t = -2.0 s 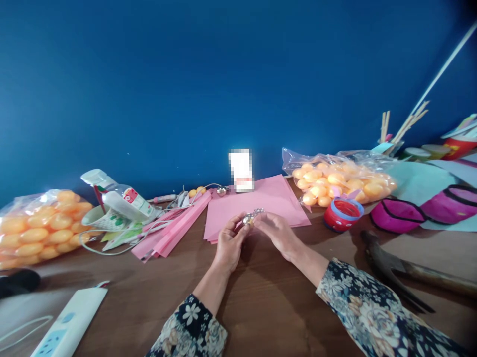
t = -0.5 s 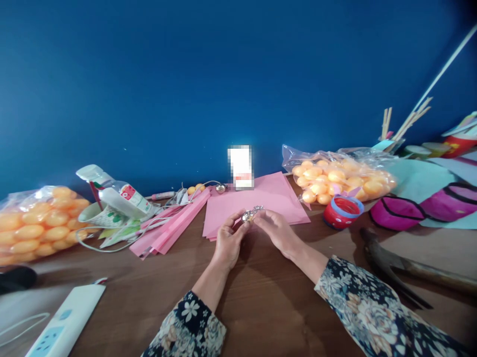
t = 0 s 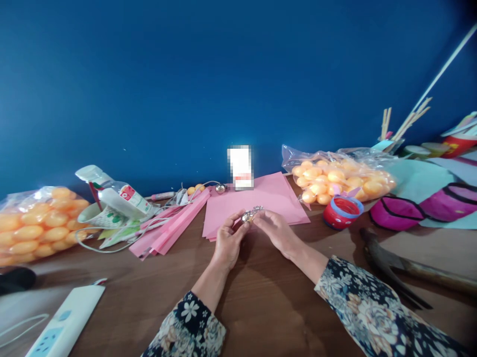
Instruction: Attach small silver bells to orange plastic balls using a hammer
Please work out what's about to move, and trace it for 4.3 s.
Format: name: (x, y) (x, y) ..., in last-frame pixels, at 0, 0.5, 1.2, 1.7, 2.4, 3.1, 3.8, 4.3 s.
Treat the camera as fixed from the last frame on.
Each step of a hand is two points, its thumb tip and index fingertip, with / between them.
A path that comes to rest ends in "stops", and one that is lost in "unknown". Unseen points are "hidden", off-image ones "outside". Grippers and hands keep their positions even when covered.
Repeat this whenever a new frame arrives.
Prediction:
orange plastic ball with silver studs: (247, 218) (247, 218) (247, 219) (247, 219) (248, 219) (249, 221) (248, 223) (238, 222)
left hand: (249, 223)/(244, 210) (248, 224)/(244, 211) (248, 222)/(243, 212) (249, 223)/(245, 212) (249, 223)/(246, 213) (244, 220)/(242, 211) (246, 221)/(247, 214) (231, 214)/(238, 209)
right hand: (256, 218)/(253, 221) (255, 219)/(253, 223) (253, 221)/(251, 223) (254, 221)/(253, 224) (253, 221)/(256, 222) (251, 225)/(249, 214) (248, 229)/(246, 217) (264, 213)/(262, 214)

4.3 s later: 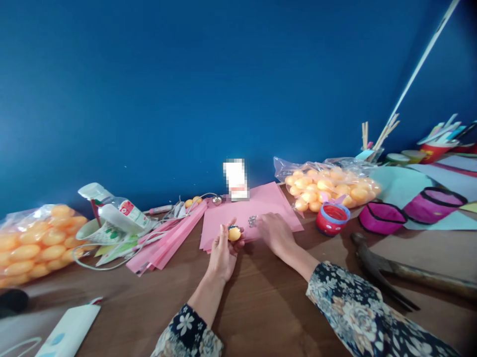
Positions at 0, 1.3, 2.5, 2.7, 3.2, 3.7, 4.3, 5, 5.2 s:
left hand: (227, 225)/(234, 219) (233, 228)/(231, 216) (238, 231)/(235, 219) stops
right hand: (260, 223)/(258, 223) (263, 221)/(260, 220) (252, 227)/(248, 229) (250, 228)/(248, 230) (249, 229)/(248, 231) (249, 228)/(248, 234) stops

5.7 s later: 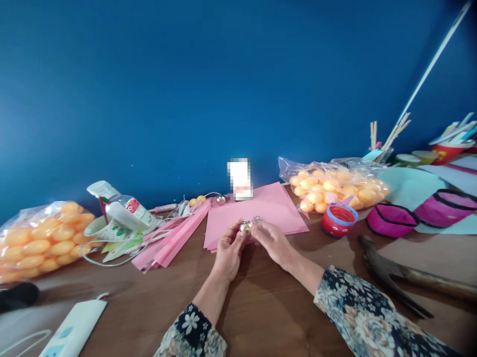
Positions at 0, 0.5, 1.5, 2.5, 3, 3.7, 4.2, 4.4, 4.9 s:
right hand: (253, 229)/(251, 235) (252, 229)/(251, 235) (252, 229)/(251, 236) (252, 230)/(251, 236) (252, 230)/(251, 235) (253, 232)/(252, 234) (253, 230)/(252, 223) (251, 231)/(249, 225) (248, 238)/(249, 224)

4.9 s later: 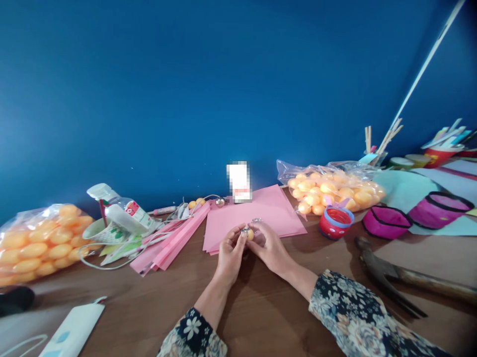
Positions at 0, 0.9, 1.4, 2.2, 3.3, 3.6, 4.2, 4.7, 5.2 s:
orange plastic ball with silver studs: (248, 233) (250, 232) (248, 233) (249, 229) (237, 230) (238, 231) (241, 232) (242, 229) (244, 227)
left hand: (245, 232)/(244, 224) (247, 235)/(246, 226) (244, 234)/(245, 225) (241, 231)/(243, 222) (230, 225)/(237, 226) (231, 228)/(235, 220) (233, 228)/(238, 220) (242, 232)/(239, 223) (244, 233)/(240, 221)
right hand: (247, 240)/(248, 226) (251, 239)/(250, 228) (250, 238)/(249, 225) (250, 235)/(250, 222) (265, 220)/(262, 219) (258, 231)/(253, 231) stops

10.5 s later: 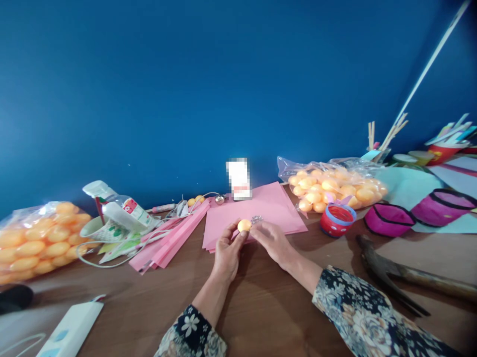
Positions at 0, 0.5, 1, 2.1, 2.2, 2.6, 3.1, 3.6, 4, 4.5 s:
right hand: (252, 229)/(247, 232) (251, 230)/(248, 234) (251, 230)/(251, 236) (252, 231)/(252, 235) (252, 230)/(252, 234) (252, 230)/(252, 234) (253, 227)/(253, 230) (250, 233)/(248, 225) (249, 234)/(247, 222) (254, 226)/(251, 217)

